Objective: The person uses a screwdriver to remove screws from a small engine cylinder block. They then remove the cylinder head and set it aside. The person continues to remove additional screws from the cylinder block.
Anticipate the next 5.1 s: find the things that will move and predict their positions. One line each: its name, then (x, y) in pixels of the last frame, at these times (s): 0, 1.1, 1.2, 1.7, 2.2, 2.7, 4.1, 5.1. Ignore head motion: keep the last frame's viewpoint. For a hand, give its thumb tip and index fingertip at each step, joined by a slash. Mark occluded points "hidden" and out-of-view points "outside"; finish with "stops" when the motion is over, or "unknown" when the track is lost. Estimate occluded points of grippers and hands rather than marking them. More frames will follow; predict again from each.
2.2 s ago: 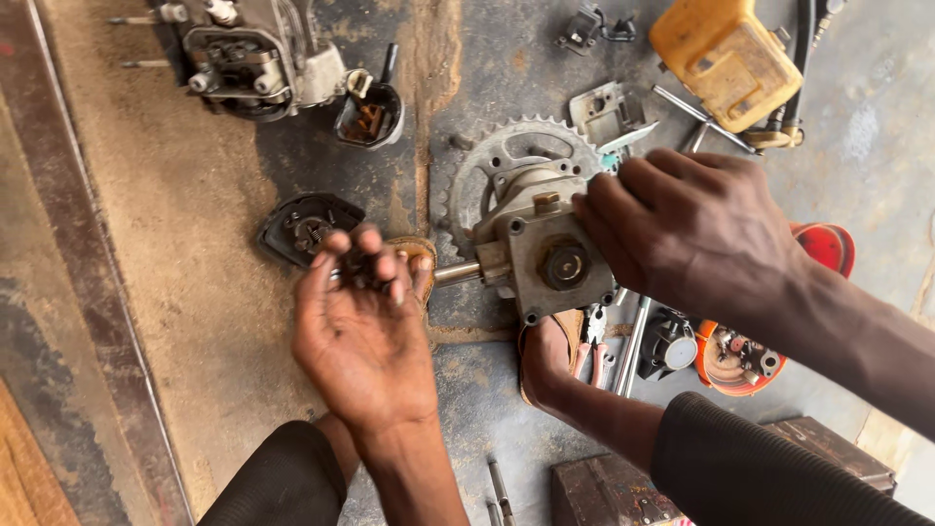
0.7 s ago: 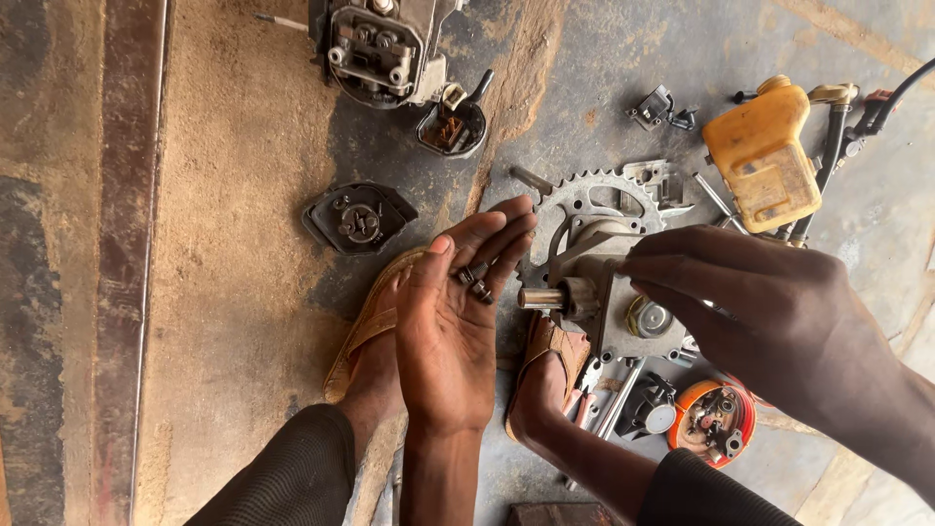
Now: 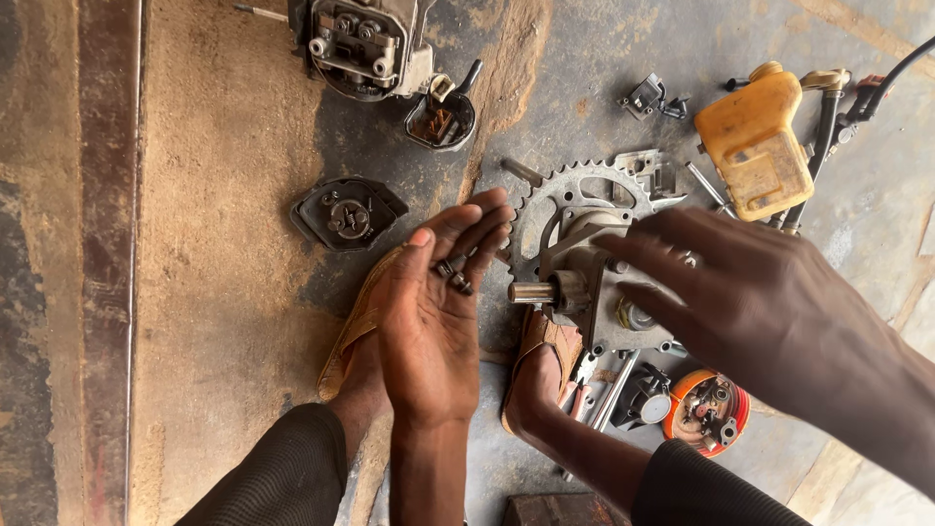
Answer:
handful of small bolts: (454, 273) (438, 272) (444, 275) (444, 272) (439, 269) (431, 267) (437, 267) (516, 283)
left hand: (417, 237)/(475, 206) (400, 236)/(449, 206) (404, 236)/(454, 207) (407, 234)/(454, 209) (409, 236)/(450, 207) (403, 231)/(443, 202) (415, 234)/(451, 207) (481, 234)/(551, 194)
right hand: (635, 296)/(623, 257) (648, 283)/(606, 266) (619, 276)/(603, 259) (626, 289)/(610, 253) (627, 281)/(622, 256) (611, 274)/(627, 261) (614, 271)/(620, 250) (599, 275)/(616, 270)

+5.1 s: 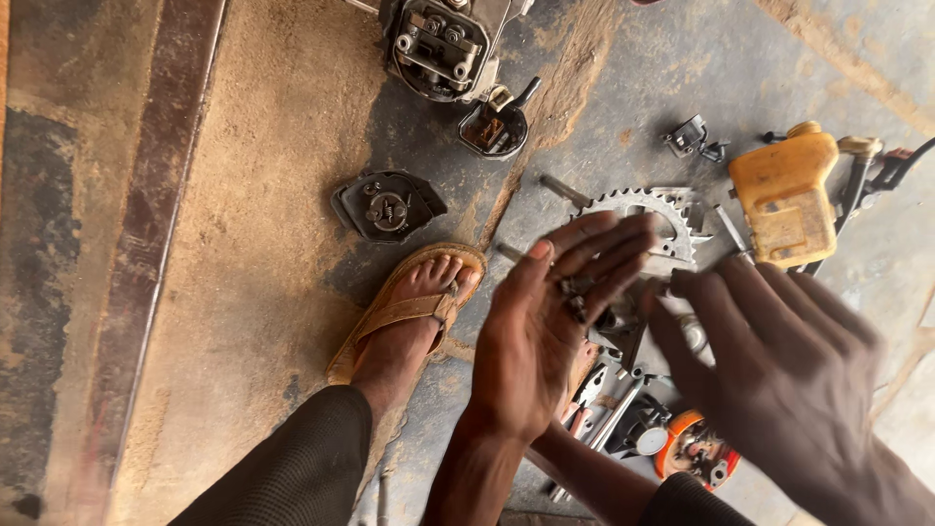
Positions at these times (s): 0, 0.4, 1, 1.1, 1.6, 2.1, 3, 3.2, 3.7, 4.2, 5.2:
handful of small bolts: (573, 300) (633, 353) hidden hidden hidden hidden hidden hidden (577, 325) (551, 306) (505, 272)
short steel bolt: hidden hidden (683, 280) (683, 280) (683, 280) (683, 280) (683, 280) (683, 280) (683, 280) (683, 280) (646, 260)
short steel bolt: hidden hidden (719, 351) (712, 359) (699, 351) (698, 359) (697, 364) (699, 367) (705, 368) (708, 372) hidden
left hand: (549, 246)/(619, 217) (606, 273)/(675, 249) (593, 298)/(609, 236) (597, 294)/(604, 244) (633, 305)/(615, 270) (616, 300)/(597, 270) (586, 270)/(604, 251) (601, 277)/(620, 262) (640, 314)/(657, 294) (682, 369)/(693, 327) (565, 257)/(552, 240)
right hand: (651, 303)/(670, 302) (648, 370)/(613, 327) (729, 373)/(727, 338) (727, 380)/(723, 347) (713, 378)/(711, 348) (682, 357)/(714, 374) (693, 372)/(718, 372) (703, 381)/(714, 368) (699, 389)/(711, 359) (732, 394)/(742, 362) (659, 261)/(678, 275)

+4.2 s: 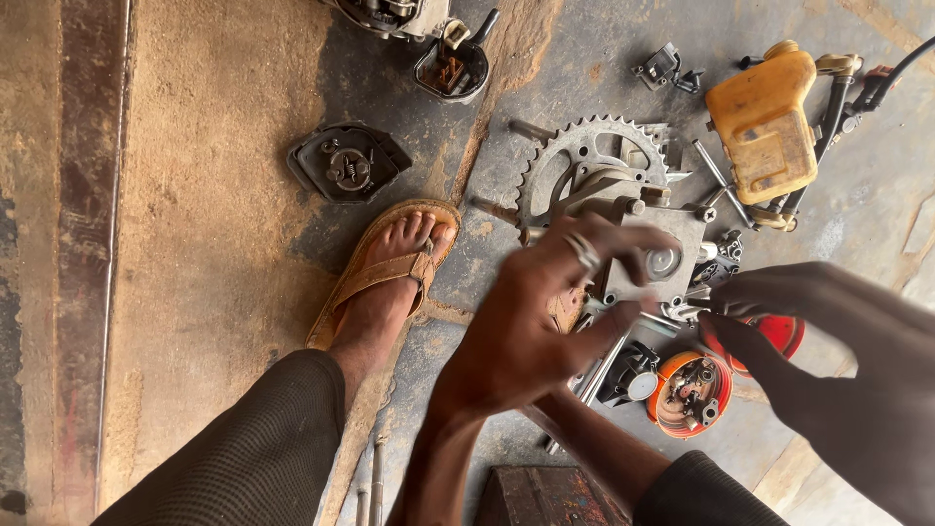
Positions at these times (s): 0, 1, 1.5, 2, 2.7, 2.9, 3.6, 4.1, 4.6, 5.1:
handful of small bolts: (515, 255) (465, 227) (468, 228) (466, 226) (463, 219) (457, 206) (452, 198) hidden hidden hidden
short steel bolt: (636, 207) (603, 192) (593, 195) (593, 199) (591, 194) (595, 193) (606, 193) (605, 192) (598, 193) (607, 196)
left hand: (650, 303)/(659, 259) (524, 202)/(512, 189) (527, 206)/(513, 190) (526, 203)/(510, 189) (512, 199)/(510, 179) (490, 209)/(501, 177) (475, 202)/(495, 179) stops
right hand: (705, 326)/(713, 292) (624, 201)/(645, 213) (625, 221)/(657, 196) (634, 215)/(644, 184) (630, 215)/(633, 192) (632, 226)/(626, 195) (639, 227)/(640, 187) (632, 218)/(640, 190) (628, 227)/(630, 189) (634, 225)/(641, 183)

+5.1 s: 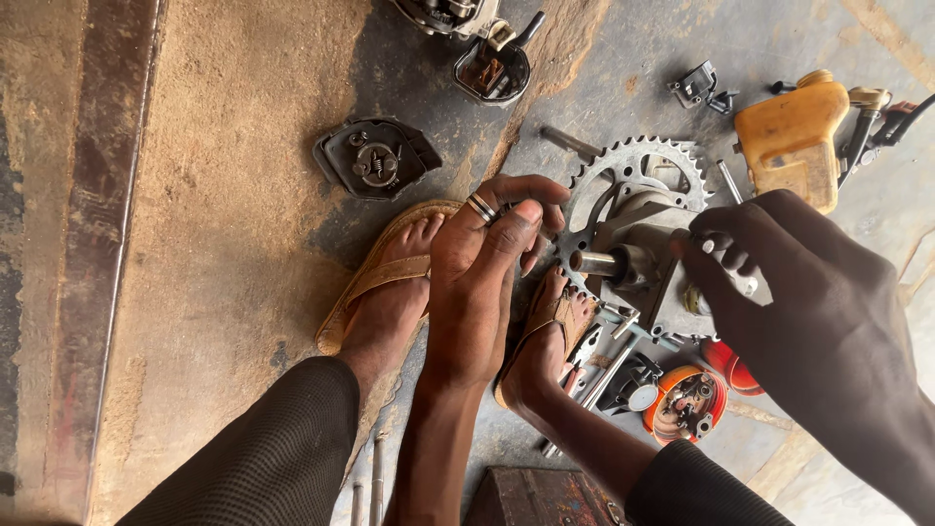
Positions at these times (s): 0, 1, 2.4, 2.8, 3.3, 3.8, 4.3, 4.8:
short steel bolt: hidden hidden (711, 344) (711, 344) (711, 344) (711, 344) (711, 344) (732, 354)
short steel bolt: hidden (755, 255) (736, 255) (754, 261) (751, 260) (756, 267) (754, 259) (757, 256)
left hand: (530, 215)/(557, 200) (538, 218)/(565, 205) (532, 215)/(559, 206) (528, 213)/(556, 203) (506, 203)/(529, 181) (482, 204)/(520, 172) (490, 206)/(525, 178) (491, 202)/(526, 175)
right hand: (691, 263)/(707, 222) (760, 271)/(775, 246) (736, 271)/(769, 259) (736, 274)/(768, 250) (743, 268)/(761, 244) (743, 273)/(757, 244) (754, 268)/(768, 239) (744, 362)/(739, 342)

